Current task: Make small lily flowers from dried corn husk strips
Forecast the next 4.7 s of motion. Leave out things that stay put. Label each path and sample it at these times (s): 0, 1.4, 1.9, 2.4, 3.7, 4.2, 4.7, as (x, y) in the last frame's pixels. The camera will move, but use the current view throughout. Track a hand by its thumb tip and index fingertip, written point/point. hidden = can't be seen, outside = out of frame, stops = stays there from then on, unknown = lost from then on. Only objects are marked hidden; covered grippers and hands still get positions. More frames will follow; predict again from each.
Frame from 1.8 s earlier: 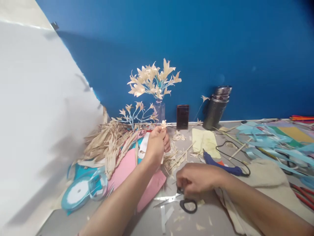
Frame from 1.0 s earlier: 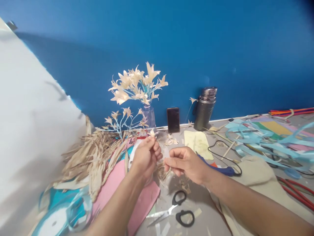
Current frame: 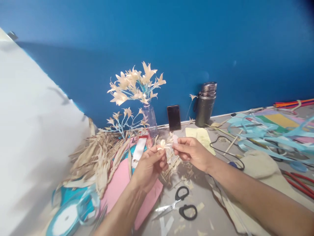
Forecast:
small corn husk lily flower: (164, 146) (121, 174) (116, 174) (114, 175) hidden hidden hidden
short white tape strip: (175, 139) (172, 148) (172, 151) (171, 151) (172, 150) (171, 148) (174, 144)
left hand: (167, 150)/(162, 156) (116, 176)/(120, 174) (110, 172)/(118, 170) (112, 165)/(117, 160) unknown
right hand: (173, 146)/(176, 152) (171, 155)/(175, 159) (170, 157)/(175, 161) (170, 159)/(175, 163) (171, 157)/(175, 158) (170, 157)/(172, 156) (174, 153)/(176, 154)

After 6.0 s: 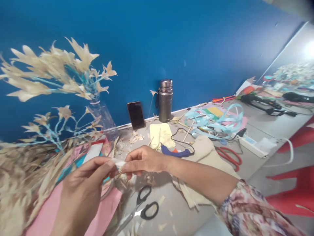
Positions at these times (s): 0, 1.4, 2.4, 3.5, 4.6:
short white tape strip: (119, 165) (129, 171) stops
left hand: (116, 162)/(114, 167) (125, 170)/(127, 172) stops
right hand: (123, 170)/(128, 174) (123, 167)/(129, 167) stops

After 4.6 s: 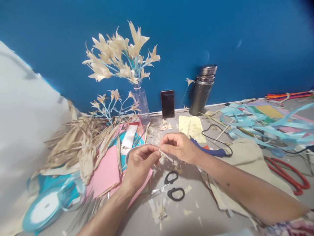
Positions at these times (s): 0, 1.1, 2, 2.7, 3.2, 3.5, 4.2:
right hand: (159, 148)/(162, 150) (160, 150)/(162, 152) (163, 150)/(162, 154) stops

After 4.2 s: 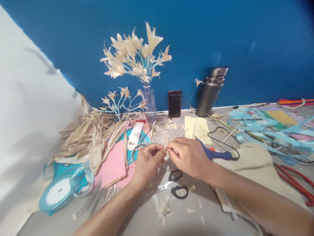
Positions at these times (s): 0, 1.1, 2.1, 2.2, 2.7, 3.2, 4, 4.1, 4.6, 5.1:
short white tape strip: (166, 151) (166, 154) (166, 155) (165, 155) (165, 154) (167, 159) stops
left hand: (166, 151)/(166, 156) (167, 153)/(168, 156) (168, 151)/(166, 156) (166, 153)/(165, 156) (166, 154)/(166, 156) (164, 158)/(166, 162) (166, 157)/(165, 162) (166, 159)/(165, 162) (166, 160)/(165, 163) (167, 156)/(167, 158)
right hand: (171, 148)/(168, 152) (172, 149)/(172, 155) (171, 152)/(172, 159) (170, 152)/(172, 160) (172, 150)/(170, 156) (171, 153)/(173, 160) (173, 154)/(176, 160) (174, 155)/(176, 160) (173, 157)/(176, 162) (174, 152)/(173, 157)

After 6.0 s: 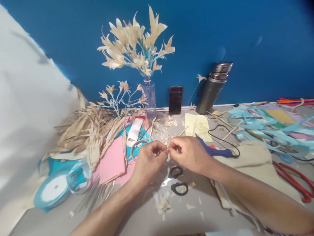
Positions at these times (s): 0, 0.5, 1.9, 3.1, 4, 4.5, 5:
short white tape strip: (168, 155) (168, 155) (168, 157) (166, 149) (168, 139) (173, 135) (164, 141)
left hand: (166, 152)/(167, 155) (167, 150)/(167, 154) (167, 153)/(166, 155) (168, 143)/(163, 147) (165, 143)/(161, 147) (165, 143)/(160, 147) (163, 139)/(160, 142)
right hand: (173, 149)/(172, 153) (174, 149)/(172, 153) (174, 151)/(172, 155) (171, 141)/(169, 143) (170, 134)/(170, 139) (174, 131)/(176, 136) (165, 142)/(167, 141)

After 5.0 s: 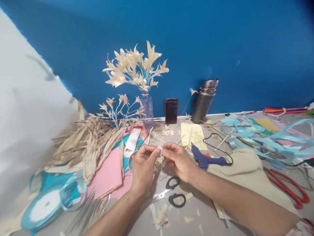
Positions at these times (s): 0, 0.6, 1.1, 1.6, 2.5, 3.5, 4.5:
short white tape strip: (160, 151) (163, 149) (160, 157) (161, 157) (164, 158) (163, 161) (166, 162)
left hand: (160, 148)/(157, 152) (159, 148)/(159, 151) (158, 151)/(157, 156) (158, 153)/(157, 158) (71, 168)/(75, 169) (99, 177)/(103, 183) (110, 184)/(113, 193)
right hand: (161, 151)/(163, 151) (166, 146)/(167, 149) (162, 157)/(161, 156) (161, 153)/(158, 151) (161, 157)/(162, 156) (161, 158)/(162, 159) (163, 159)/(164, 161)

